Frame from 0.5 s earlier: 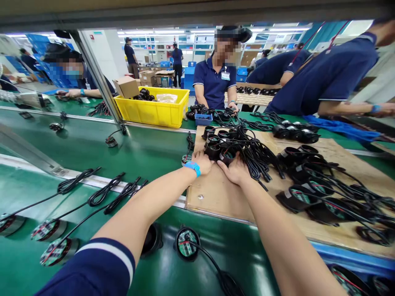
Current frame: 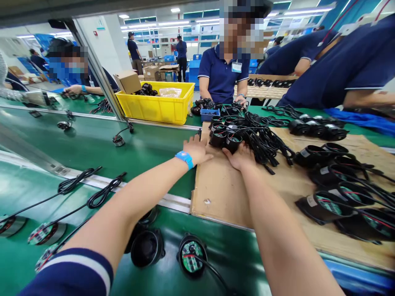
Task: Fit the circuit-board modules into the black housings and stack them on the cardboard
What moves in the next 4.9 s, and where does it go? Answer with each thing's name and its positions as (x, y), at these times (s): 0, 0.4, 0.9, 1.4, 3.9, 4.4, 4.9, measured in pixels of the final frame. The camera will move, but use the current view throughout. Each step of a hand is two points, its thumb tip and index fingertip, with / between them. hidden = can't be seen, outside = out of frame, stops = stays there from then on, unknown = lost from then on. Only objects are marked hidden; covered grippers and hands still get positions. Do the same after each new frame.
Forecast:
round circuit-board module with cable: (192, 156) (192, 153) outside outside hidden hidden outside
round circuit-board module with cable: (118, 141) (118, 141) (118, 141) (118, 141) (118, 141) (159, 149) outside
left hand: (212, 157)/(205, 146) (196, 165)/(194, 150) unknown
right hand: (224, 149)/(237, 142) (211, 170)/(213, 165) unknown

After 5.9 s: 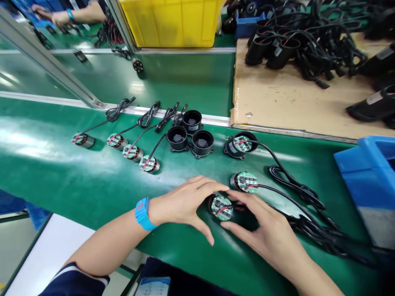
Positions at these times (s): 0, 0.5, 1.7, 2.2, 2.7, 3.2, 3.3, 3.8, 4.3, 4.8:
round circuit-board module with cable: (220, 206) (218, 210) (212, 192) (212, 194) (215, 203) (205, 219) (208, 213) (214, 216) (221, 226) (221, 219)
round black housing: (202, 143) (202, 149) (206, 192) (207, 195) (212, 203) (206, 216) (207, 212) (213, 212) (219, 222) (220, 221)
left hand: (222, 235)/(229, 190) (207, 158)/(203, 158) (210, 212)/(214, 179) (211, 209)/(218, 180) (214, 219)/(213, 184) (215, 238)/(210, 192) (217, 245)/(210, 193) (220, 241)/(214, 190) (223, 245)/(221, 200) (219, 254)/(222, 191)
right hand: (226, 221)/(227, 193) (226, 221)/(221, 199) (219, 204)/(218, 180) (217, 209)/(220, 188) (249, 221)/(246, 206) (257, 239)/(264, 209) (251, 234)/(252, 205) (260, 239)/(262, 209) (272, 246)/(286, 220) (225, 241)/(227, 199)

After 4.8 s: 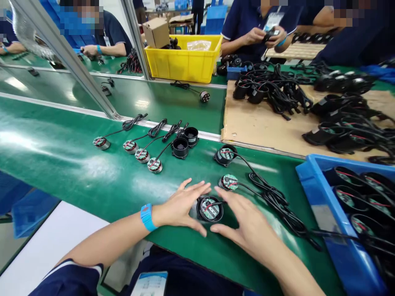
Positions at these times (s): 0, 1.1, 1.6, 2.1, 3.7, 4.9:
round circuit-board module with cable: (210, 208) (256, 107) (259, 101) stops
round circuit-board module with cable: (204, 97) (204, 97) (208, 94) (178, 90) (196, 208) (259, 236)
round black housing: (210, 209) (255, 110) (257, 105) stops
round black housing: (180, 147) (180, 147) (180, 147) (180, 147) (180, 147) (190, 169)
left hand: (208, 236)/(213, 189) (202, 194)/(202, 208) unknown
right hand: (213, 224)/(215, 192) (252, 111)/(262, 101) (212, 100)/(217, 96) (198, 111)/(198, 110) (181, 225)/(192, 188) (242, 233)/(255, 213)

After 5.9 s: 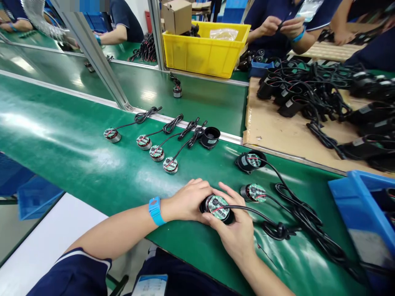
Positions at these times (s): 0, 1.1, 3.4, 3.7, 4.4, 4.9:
round circuit-board module with cable: (218, 207) (216, 205) outside (276, 101) (274, 96) (274, 96)
round circuit-board module with cable: (177, 91) (177, 91) (224, 93) (229, 94) (240, 94) (239, 173)
round black housing: (216, 210) (214, 207) outside (273, 104) (272, 99) (272, 99)
left hand: (215, 223)/(214, 200) (204, 217)/(206, 154) (227, 101)/(222, 85) (229, 104)/(227, 96) (239, 101)/(242, 92) (221, 160)/(228, 134)
right hand: (205, 210)/(213, 190) (213, 218)/(222, 198) (380, 114)/outside (271, 101)/(276, 98) (248, 108)/(244, 107) (242, 233)/(257, 153)

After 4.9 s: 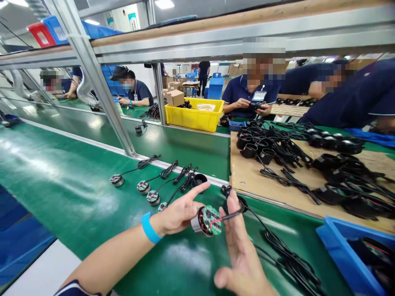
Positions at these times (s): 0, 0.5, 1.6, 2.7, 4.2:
round circuit-board module with cable: (207, 221) outside hidden outside hidden
round black housing: (199, 182) (199, 182) (199, 182) (208, 211) (222, 261)
left hand: (197, 210)/(210, 185) (213, 288)/(235, 239) (231, 240)/(224, 211) (215, 226)/(208, 195) outside/(222, 246)
right hand: (217, 281)/(228, 203) outside/(229, 275) unknown

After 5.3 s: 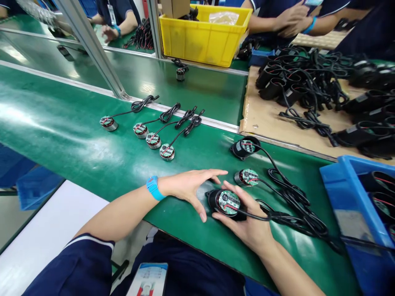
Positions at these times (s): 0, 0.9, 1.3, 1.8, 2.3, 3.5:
round circuit-board module with cable: (228, 202) (220, 200) (217, 199) (217, 200) (213, 198) (279, 90)
round circuit-board module with cable: (181, 74) (181, 74) (181, 74) (181, 74) (181, 74) (228, 77)
round black housing: (223, 204) (217, 201) (215, 200) (216, 202) (211, 200) (276, 93)
left hand: (206, 224)/(230, 173) (210, 196)/(212, 148) (207, 184)/(205, 140) (205, 174)/(199, 135) (200, 170)/(197, 135) (231, 84)/(231, 72)

